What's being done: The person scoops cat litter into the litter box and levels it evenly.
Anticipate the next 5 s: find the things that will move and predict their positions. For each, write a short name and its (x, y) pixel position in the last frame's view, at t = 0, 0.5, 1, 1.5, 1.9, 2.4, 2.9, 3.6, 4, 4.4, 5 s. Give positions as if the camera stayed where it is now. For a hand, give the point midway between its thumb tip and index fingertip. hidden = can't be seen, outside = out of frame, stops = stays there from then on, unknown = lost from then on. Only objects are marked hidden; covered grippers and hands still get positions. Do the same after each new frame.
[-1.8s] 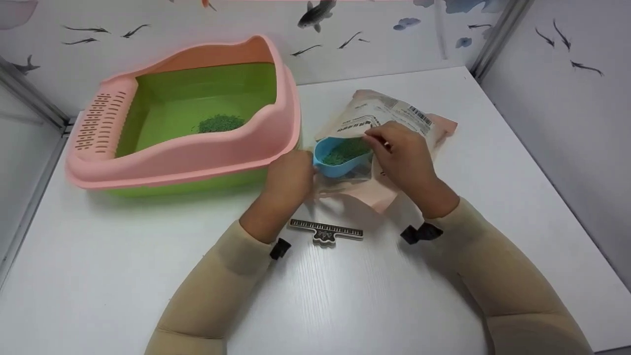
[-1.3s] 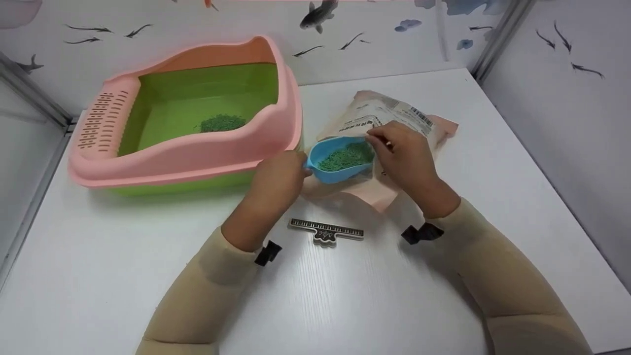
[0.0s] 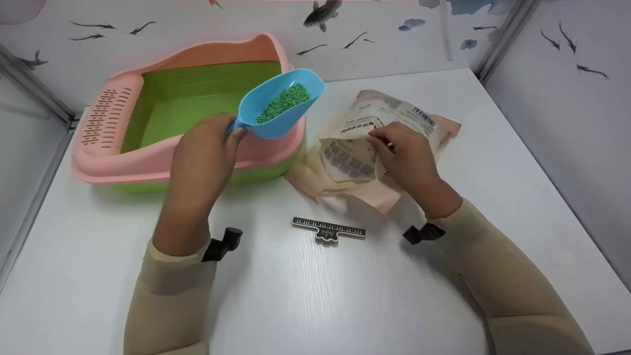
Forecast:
blue plastic scoop: (276, 106) (259, 96) (244, 91) (218, 90) (203, 94) (193, 100) (191, 112) (188, 120) (187, 118) (188, 116) (194, 107)
left hand: (252, 131) (237, 126) (221, 118) (201, 113) (186, 112) (178, 112) (172, 125) (172, 126) (168, 127) (170, 125) (179, 117)

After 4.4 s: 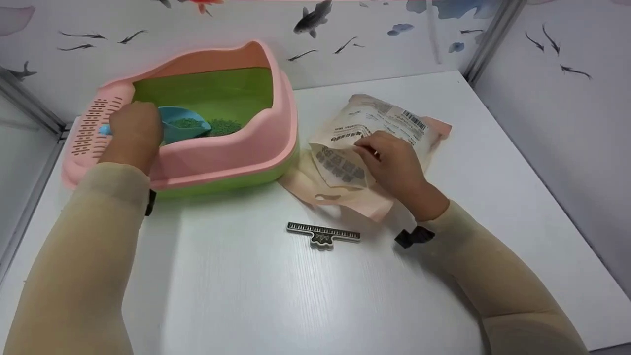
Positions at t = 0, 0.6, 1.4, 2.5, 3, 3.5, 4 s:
blue plastic scoop: (179, 123) (186, 115) (186, 103) (188, 94) (191, 86) (209, 82) (228, 80)
left hand: (162, 133) (171, 125) (171, 115) (169, 105) (168, 106) (188, 105) (202, 107)

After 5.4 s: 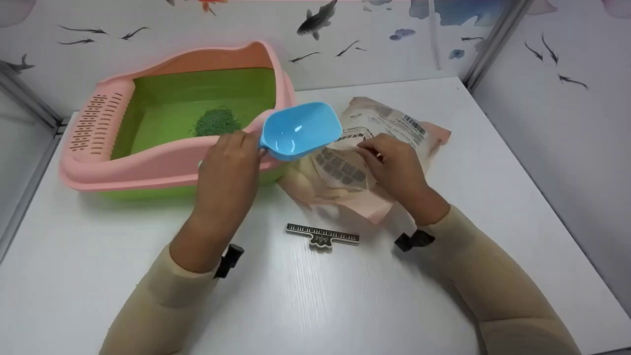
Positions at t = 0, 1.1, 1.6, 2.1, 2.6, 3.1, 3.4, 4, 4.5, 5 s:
blue plastic scoop: (298, 132) (316, 177) (318, 178) (321, 177) (334, 169) (347, 164) (356, 159) (364, 153) hidden hidden
left hand: (266, 151) (294, 183) (293, 183) (296, 180) (314, 171) (337, 174) (347, 170) (360, 165) (366, 158) (365, 158)
right hand: (361, 153) (361, 153) (360, 153) (360, 153) (361, 151) (364, 147) (367, 144) (372, 139) stops

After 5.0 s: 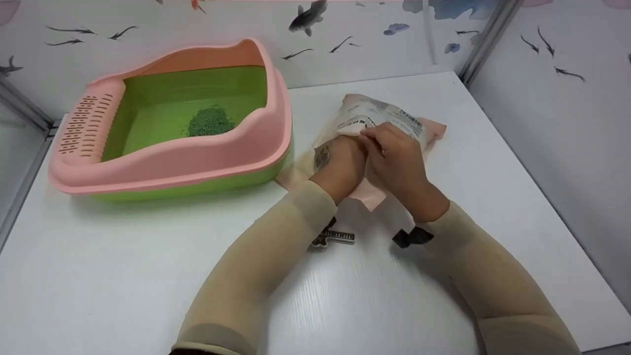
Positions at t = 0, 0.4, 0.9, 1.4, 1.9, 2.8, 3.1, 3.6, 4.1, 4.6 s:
blue plastic scoop: hidden hidden hidden (360, 151) (357, 150) (339, 159) (334, 163) (328, 164) (326, 164) (308, 151)
left hand: (360, 155) (359, 159) (360, 147) (355, 154) (352, 148) (323, 164) (312, 177) (304, 178) (299, 176) (279, 168)

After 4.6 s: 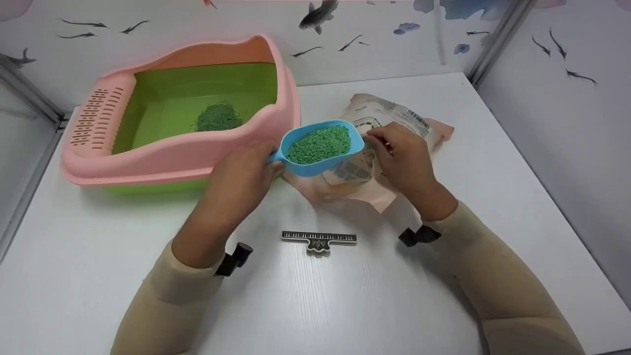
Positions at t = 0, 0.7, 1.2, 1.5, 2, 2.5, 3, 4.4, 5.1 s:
blue plastic scoop: (317, 148) (273, 103) (254, 95) (247, 92) (234, 95) (216, 96) (207, 100) (196, 122) (193, 123)
left hand: (288, 164) (245, 131) (228, 124) (223, 122) (212, 119) (196, 117) (188, 110) (181, 131) (181, 132)

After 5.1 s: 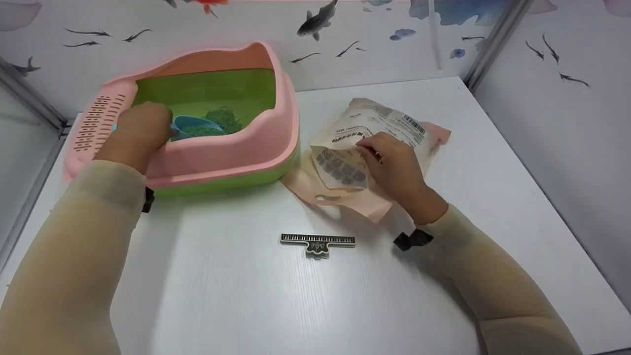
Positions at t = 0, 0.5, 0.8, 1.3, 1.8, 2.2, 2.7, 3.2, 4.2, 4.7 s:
blue plastic scoop: (193, 128) (187, 126) (182, 125) (176, 123) (172, 117) (173, 109) (177, 107) (196, 102) (235, 95) (236, 97)
left hand: (182, 137) (177, 133) (171, 131) (162, 124) (156, 122) (158, 117) (162, 115) (177, 111) (216, 118) (216, 120)

